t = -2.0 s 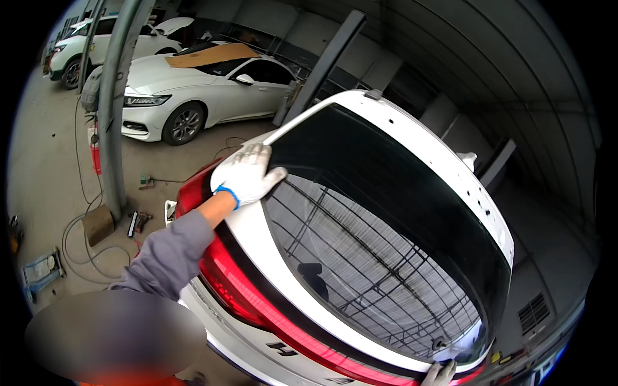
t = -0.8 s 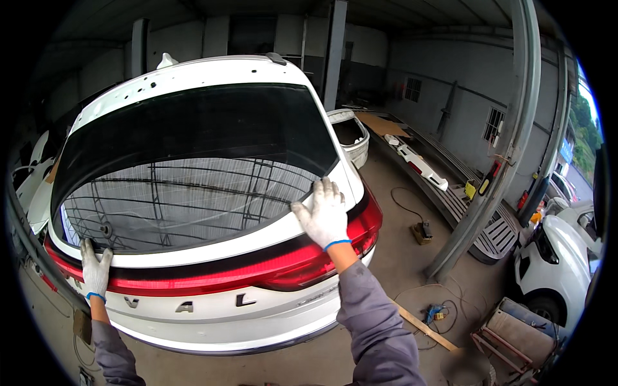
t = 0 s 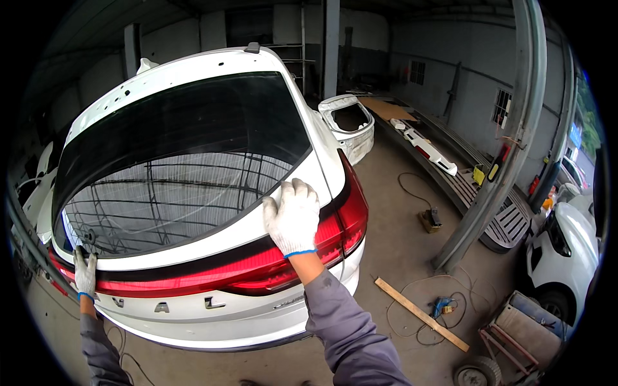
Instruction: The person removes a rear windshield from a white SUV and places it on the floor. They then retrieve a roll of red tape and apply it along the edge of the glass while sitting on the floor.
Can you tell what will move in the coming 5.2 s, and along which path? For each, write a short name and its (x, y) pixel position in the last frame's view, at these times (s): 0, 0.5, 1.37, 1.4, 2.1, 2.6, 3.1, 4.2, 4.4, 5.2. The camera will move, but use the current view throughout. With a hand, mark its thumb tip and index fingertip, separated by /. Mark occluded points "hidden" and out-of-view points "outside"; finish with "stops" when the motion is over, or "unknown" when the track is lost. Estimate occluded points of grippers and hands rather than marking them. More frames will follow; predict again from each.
left hand: (91, 255)/(77, 246) (136, 283)/(128, 257) (156, 279)/(143, 247) (157, 277)/(144, 245) (194, 243)/(174, 202) (236, 225)/(209, 184) (231, 208)/(214, 183) (138, 278)/(130, 285) (142, 270)/(134, 277) (143, 268)/(136, 272)
right hand: (270, 198)/(291, 180) (288, 200)/(290, 183) (252, 219)/(260, 196) (252, 218)/(259, 195) (316, 134)/(318, 130) (300, 124)/(303, 123) (296, 123)/(295, 131) (270, 63)/(281, 67) (278, 63)/(288, 66) (297, 65)/(297, 73)

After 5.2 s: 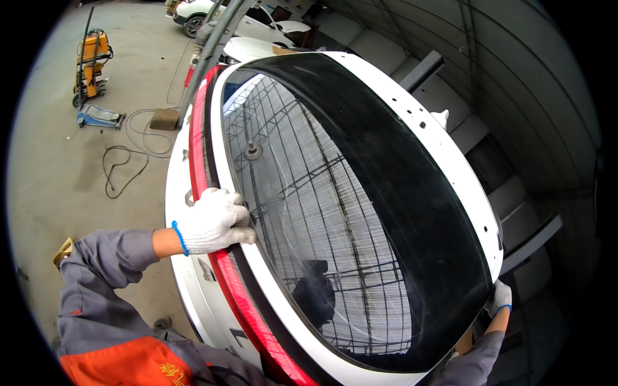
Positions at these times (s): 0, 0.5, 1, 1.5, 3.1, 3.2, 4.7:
tinted rear windshield glass: (357, 198) (359, 207) (347, 207) (351, 212) (349, 197) (347, 197) (332, 186)
left hand: (252, 242)/(241, 227) (250, 242)/(236, 229) (238, 238)/(230, 227) (263, 305)/(270, 291) (257, 298)/(281, 269) (256, 298)/(281, 270) (271, 287)/(277, 248)
right hand: (496, 280)/(489, 285) (469, 338)/(462, 340) (454, 344)/(449, 342) (462, 341)/(452, 342) stops

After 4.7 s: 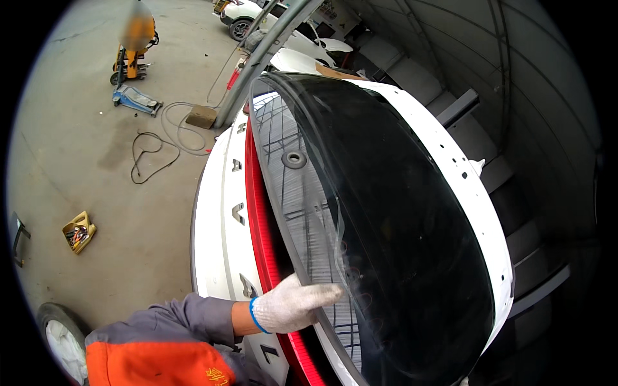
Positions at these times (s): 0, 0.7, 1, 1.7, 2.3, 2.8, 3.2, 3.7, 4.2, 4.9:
tinted rear windshield glass: (379, 222) (352, 196) (357, 193) (413, 202) outside hidden hidden hidden hidden hidden
left hand: (325, 318)/(341, 282) (337, 324)/(347, 323) (335, 321)/(344, 323) (234, 372)/(232, 374) outside unknown
right hand: (468, 376)/(460, 376) (438, 167)/(443, 177) (448, 155)/(455, 175) (552, 226)/(539, 250) unknown

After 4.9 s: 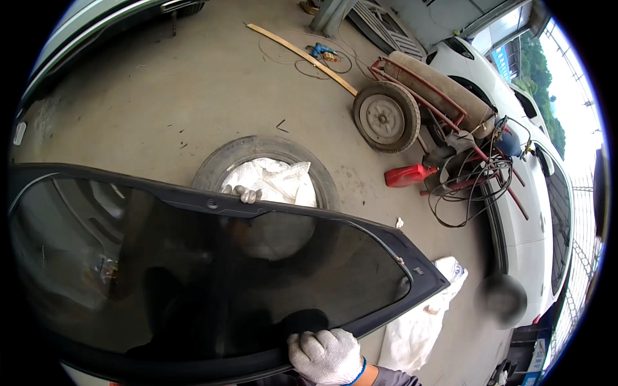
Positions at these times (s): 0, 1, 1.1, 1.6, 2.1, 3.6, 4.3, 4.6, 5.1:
tinted rear windshield glass: (208, 275) (219, 223) (230, 224) (240, 226) (249, 224) (90, 302) hidden hidden hidden
left hand: (228, 188)/(253, 184) (247, 210)/(266, 212) (250, 230)/(269, 234) (264, 277)/(278, 288) (234, 309)/(240, 312) outside unknown
right hand: (302, 359)/(297, 340) (261, 282)/(257, 274) (262, 282)/(259, 274) (260, 278)/(259, 271) (257, 276)/(259, 273) (114, 358)/(118, 347) unknown

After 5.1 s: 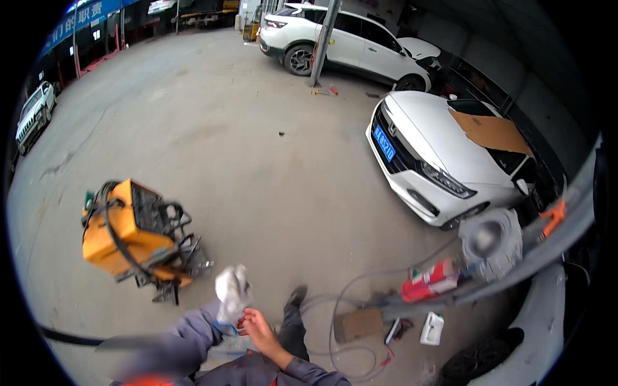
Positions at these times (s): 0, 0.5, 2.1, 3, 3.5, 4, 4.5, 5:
pair of white work gloves: (233, 291) (295, 171) (337, 71) (371, 77) (383, 80) (414, 80) (428, 84) hidden
left hand: (245, 279)/(244, 281) (300, 161)/(296, 167) (334, 70)/(334, 71) (344, 89)/(343, 90) (383, 79)/(381, 79) (414, 82)/(414, 83) (430, 84)/(431, 85) (423, 92)/(422, 94)
right hand: (246, 318)/(242, 311) (301, 173)/(300, 178) (358, 37)/(356, 37) (388, 48)/(387, 47) (418, 63)/(417, 63) (416, 79)/(417, 80) (447, 73)/(450, 74) (438, 79)/(439, 80)

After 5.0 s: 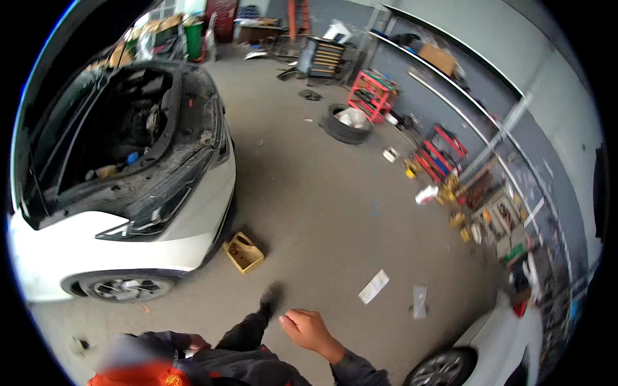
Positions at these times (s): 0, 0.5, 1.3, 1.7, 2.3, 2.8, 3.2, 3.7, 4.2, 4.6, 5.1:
left hand: (202, 355)/(206, 354) (243, 256)/(243, 259) (260, 165)/(258, 168) (271, 98)/(270, 103) (286, 77)/(285, 79) (314, 44)/(313, 44) (320, 44)/(319, 42) stops
right hand: (280, 321)/(289, 323) (332, 240)/(335, 247) (310, 124)/(311, 129) (324, 116)/(325, 119) (312, 79)/(312, 82) (329, 75)/(328, 77) (331, 63)/(329, 65) (335, 57)/(335, 58) (335, 59)/(334, 62) (331, 71)/(330, 71) (330, 71)/(329, 74)

